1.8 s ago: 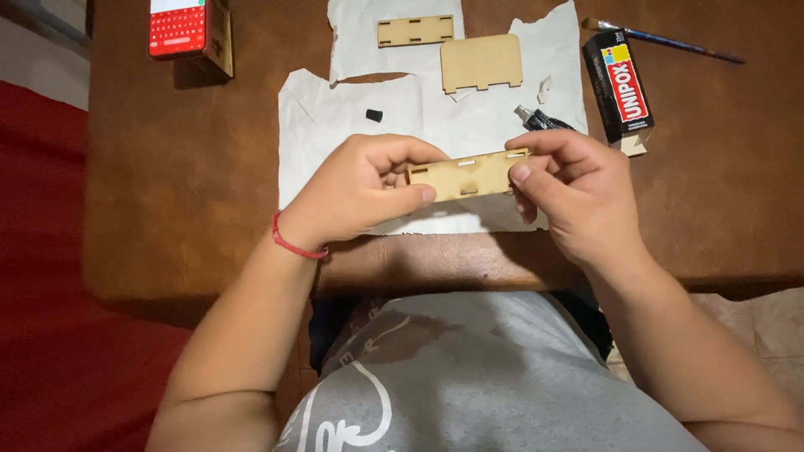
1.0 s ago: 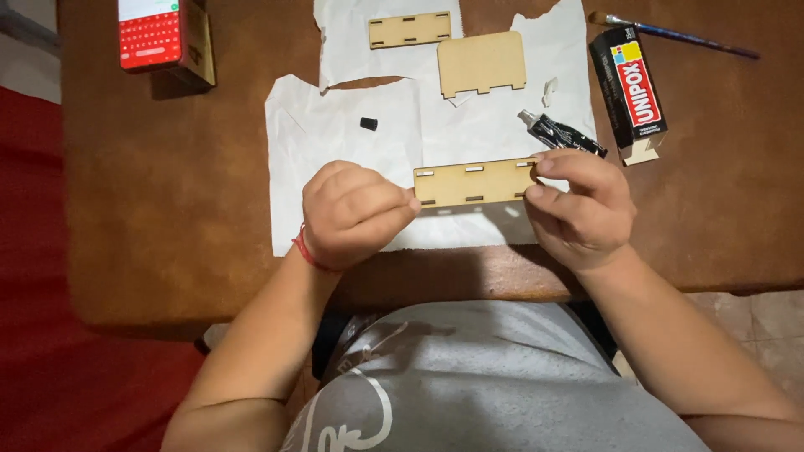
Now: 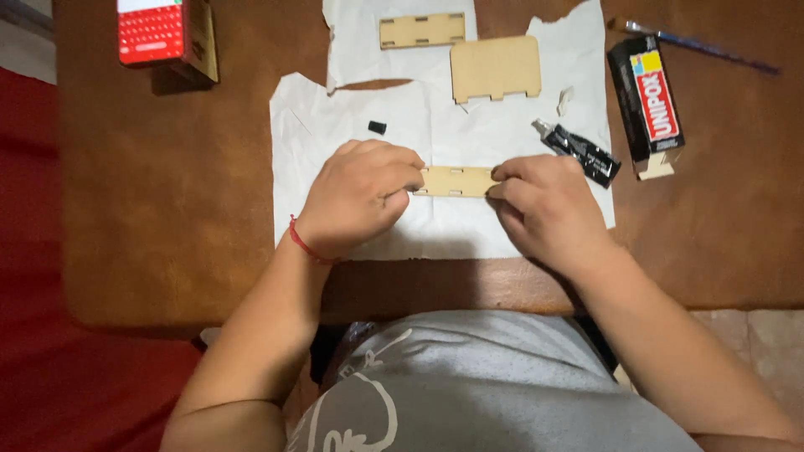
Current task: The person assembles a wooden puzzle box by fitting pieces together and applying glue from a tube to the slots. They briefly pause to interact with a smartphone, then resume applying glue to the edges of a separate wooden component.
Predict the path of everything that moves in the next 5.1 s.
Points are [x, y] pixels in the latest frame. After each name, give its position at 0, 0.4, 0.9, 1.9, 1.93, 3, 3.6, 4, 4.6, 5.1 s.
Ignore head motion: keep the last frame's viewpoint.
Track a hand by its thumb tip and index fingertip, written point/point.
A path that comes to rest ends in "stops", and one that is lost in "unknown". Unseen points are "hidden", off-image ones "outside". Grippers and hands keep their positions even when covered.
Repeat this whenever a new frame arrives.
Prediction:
slotted wooden strip: [422, 30] [425, 33] [457, 108] [460, 145] [460, 144] [459, 146] [459, 146] [458, 146] [468, 136] [483, 148]
left hand: [403, 183]/[422, 180] [398, 58]/[390, 46] [430, 126]/[438, 89] [425, 156]/[422, 139] [425, 155]/[421, 140] [423, 163]/[423, 137] [424, 166]/[423, 140] [423, 166]/[422, 137] [422, 143]/[423, 154] [457, 164]/[444, 149]
right hand: [500, 189]/[494, 189] [495, 205]/[478, 204] [500, 208]/[480, 207] [493, 208]/[483, 208] [493, 207]/[483, 208] [491, 206]/[480, 209] [490, 207]/[480, 210] [489, 209]/[483, 209] [530, 183]/[519, 180] [530, 173]/[540, 170]

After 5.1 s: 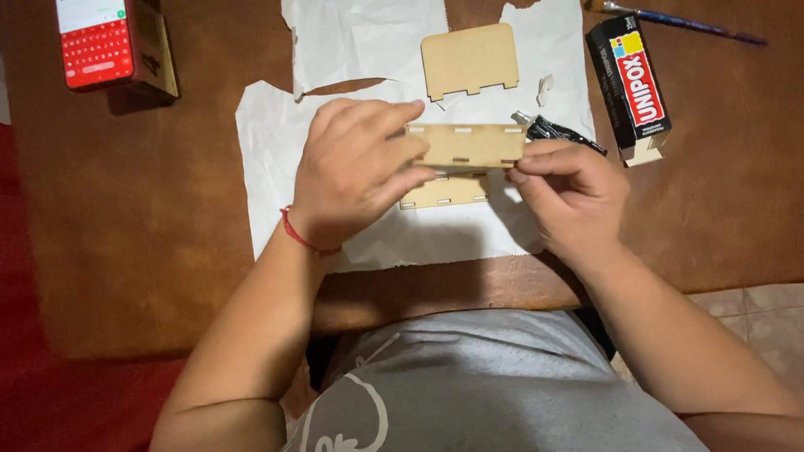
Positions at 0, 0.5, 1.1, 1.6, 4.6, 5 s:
slotted wooden strip: [464, 146] [439, 135] [448, 152] stops
black glue tube: [559, 133] [559, 133] [554, 144] [468, 221] [487, 176] [523, 174]
left hand: [436, 167]/[421, 152] [415, 159]/[403, 146] [417, 180]/[409, 166] [462, 227]/[467, 208] [416, 214]/[410, 175] [394, 210]/[393, 188]
right hand: [514, 169]/[524, 166] [528, 179]/[508, 175] [544, 154]/[565, 138] [463, 229]/[471, 229] [504, 146]/[538, 189] [505, 164]/[526, 176]

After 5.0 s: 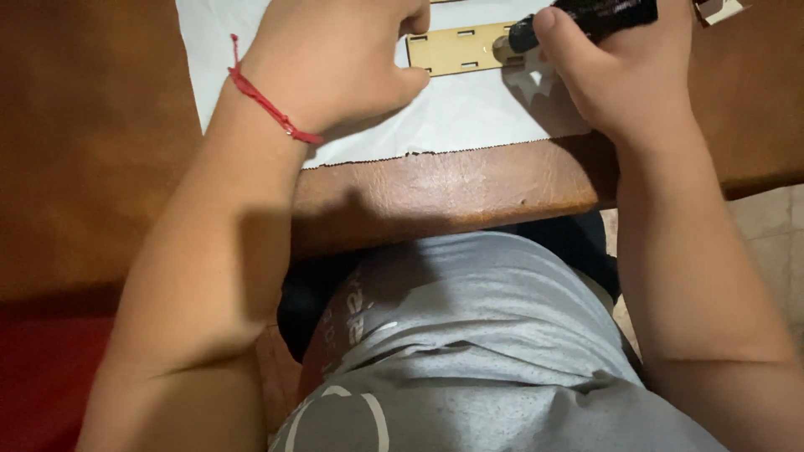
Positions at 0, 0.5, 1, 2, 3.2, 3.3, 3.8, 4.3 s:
slotted wooden strip: [467, 49] outside outside outside [490, 51] [490, 52] [497, 53] [503, 57]
black glue tube: [580, 18] [637, 5] [636, 59] [662, 57] [643, 125] [610, 168] [614, 169] [612, 141]
left hand: [406, 73]/[404, 44] outside outside outside outside outside/[535, 4] outside outside
right hand: [553, 9]/[582, 22] outside/[577, 18] [577, 31]/[573, 46] [620, 18]/[592, 62] [585, 117]/[576, 108] [552, 166]/[546, 149] [553, 164]/[558, 152] [558, 125]/[555, 132]

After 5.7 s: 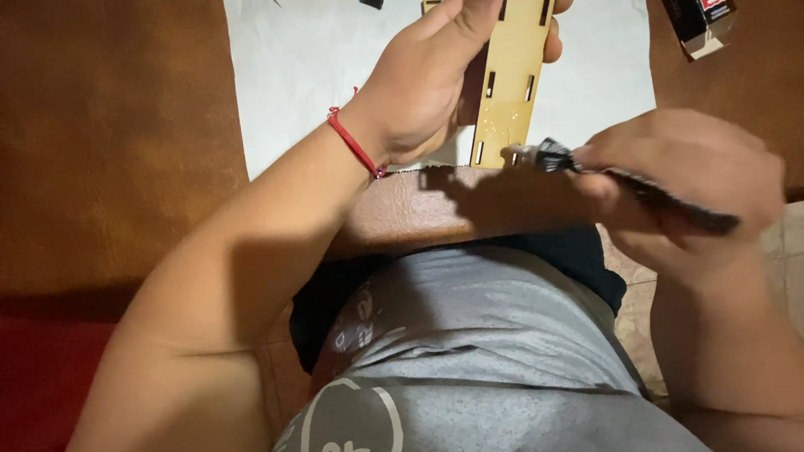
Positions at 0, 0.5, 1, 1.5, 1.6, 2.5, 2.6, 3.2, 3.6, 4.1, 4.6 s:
black glue tube: [624, 180] [604, 193] [587, 188] [597, 174] [600, 174] [591, 174] [610, 159] [588, 183] [611, 193] [629, 198] [639, 179]
left hand: outside/[556, 19] outside/[570, 19] outside/[567, 14] outside/[565, 14] outside/[562, 12] outside/[551, 26] outside/[550, 30] outside/[549, 38] outside/[551, 41] outside/[553, 50] outside/[563, 19]
right hand: [578, 179]/[580, 170] [555, 193]/[559, 183] [540, 186]/[546, 183] [551, 160]/[550, 164] [554, 160]/[556, 163] [551, 153]/[552, 160] [560, 139]/[562, 154] [541, 175]/[547, 166] [565, 181]/[567, 172] [581, 190]/[585, 173] [585, 159]/[591, 164]

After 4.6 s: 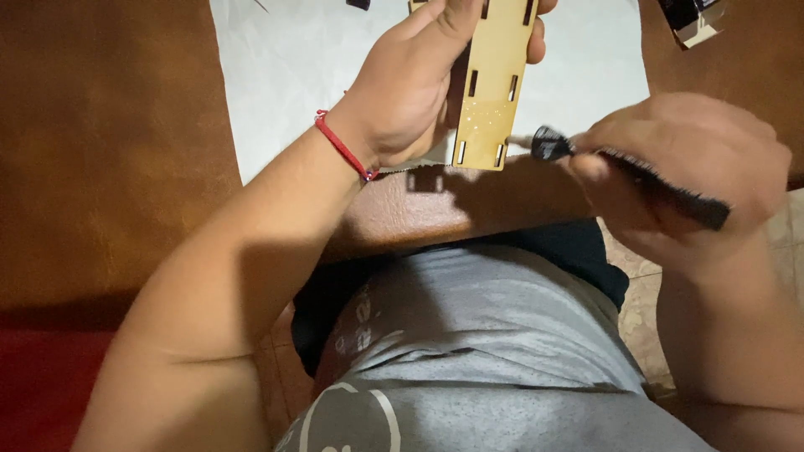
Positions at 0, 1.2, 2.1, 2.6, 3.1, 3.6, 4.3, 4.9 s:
black glue tube: [624, 167] [611, 173] [625, 172] [605, 187] [597, 186] [590, 196] [593, 193] [581, 179]
left hand: outside/[542, 9] outside/[529, 44] outside/[532, 40] outside/[536, 32] outside/[549, 15] outside/[555, 15] outside/[548, 17] outside/[542, 15]
right hand: [569, 149]/[577, 155] [558, 165]/[570, 161] [576, 161]/[573, 160] [554, 181]/[559, 168] [547, 178]/[555, 171] [545, 191]/[560, 171] [553, 190]/[557, 165] [540, 167]/[554, 162]

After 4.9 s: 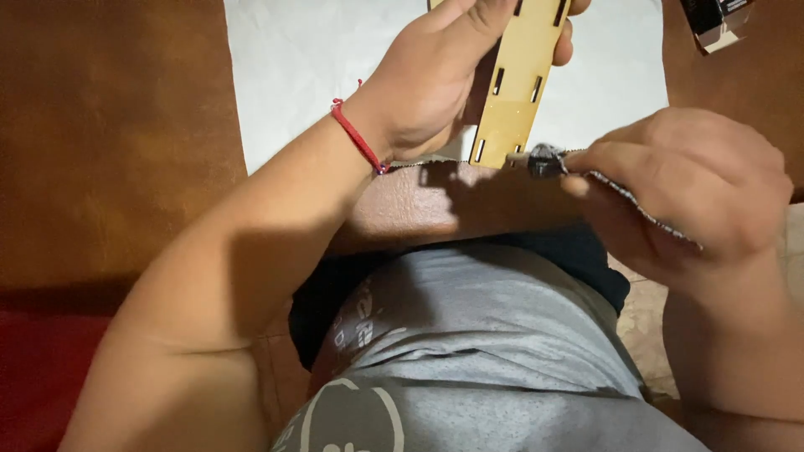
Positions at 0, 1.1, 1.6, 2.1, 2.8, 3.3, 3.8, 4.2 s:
slotted wooden strip: [518, 84] [518, 86] [522, 88] [522, 85] [521, 89] [522, 91] [532, 88] [571, 10]
black glue tube: [608, 185] [584, 185] [591, 153] [594, 182] [579, 174] [610, 171] [675, 151] [705, 204]
left hand: outside/[575, 11] outside/[585, 16] outside/[582, 17] outside/[583, 15] outside/[586, 20] outside/[586, 12] outside/[577, 5] outside
right hand: [566, 170]/[579, 166] [543, 168]/[559, 159] [544, 141]/[560, 141] [555, 164]/[561, 172] [539, 154]/[552, 157] [575, 162]/[577, 156] [647, 144]/[622, 122] [700, 198]/[688, 171]

